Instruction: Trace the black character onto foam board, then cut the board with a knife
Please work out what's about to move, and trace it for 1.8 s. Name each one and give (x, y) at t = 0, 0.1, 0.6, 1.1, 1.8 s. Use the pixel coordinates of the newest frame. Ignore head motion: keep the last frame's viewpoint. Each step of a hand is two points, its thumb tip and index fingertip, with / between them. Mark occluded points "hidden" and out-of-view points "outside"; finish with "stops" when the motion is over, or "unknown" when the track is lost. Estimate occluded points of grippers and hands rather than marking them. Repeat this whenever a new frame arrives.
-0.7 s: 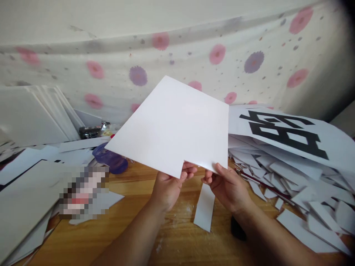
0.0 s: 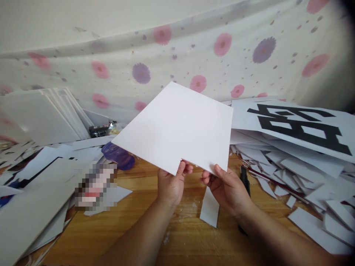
large notched white foam board: (181, 128) (181, 127) (180, 123) (178, 118) (195, 105)
left hand: (185, 162)/(184, 162) (184, 162)/(183, 162) (183, 161)/(182, 170) (180, 162)/(181, 173) (198, 173)/(198, 167)
right hand: (216, 165)/(210, 168) (215, 166)/(209, 170) (211, 168)/(207, 170) (209, 169)/(206, 173) (216, 166)/(212, 171)

